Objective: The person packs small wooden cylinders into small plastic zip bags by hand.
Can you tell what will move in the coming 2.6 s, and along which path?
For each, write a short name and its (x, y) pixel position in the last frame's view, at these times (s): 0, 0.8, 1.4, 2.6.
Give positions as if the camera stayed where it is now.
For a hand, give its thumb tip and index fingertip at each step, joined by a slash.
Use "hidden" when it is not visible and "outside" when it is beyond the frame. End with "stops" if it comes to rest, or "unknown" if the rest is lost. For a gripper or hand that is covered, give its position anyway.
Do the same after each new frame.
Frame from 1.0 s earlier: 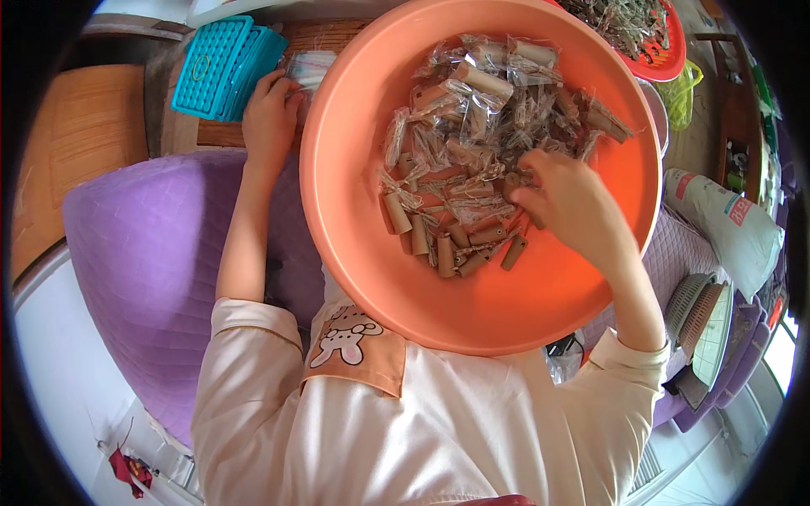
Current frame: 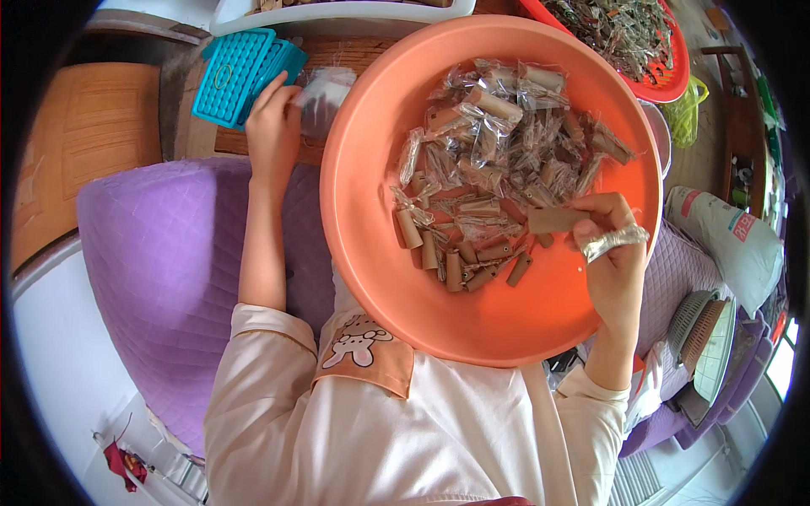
wooden cylinder: (558, 220) (563, 256) (527, 252) (566, 235)
small clear zip bag: (321, 99) (522, 341) (481, 339) (506, 245)
small wrapped cord bundle: (615, 240) (559, 257) (504, 271) (540, 249)
left hand: (298, 94)/(293, 87) (510, 327)/(522, 319) (501, 290)/(510, 274) (481, 295)/(491, 230)
right hand: (576, 222)/(576, 211) (566, 281)/(579, 262) (527, 294)/(541, 244) (584, 253)/(603, 232)

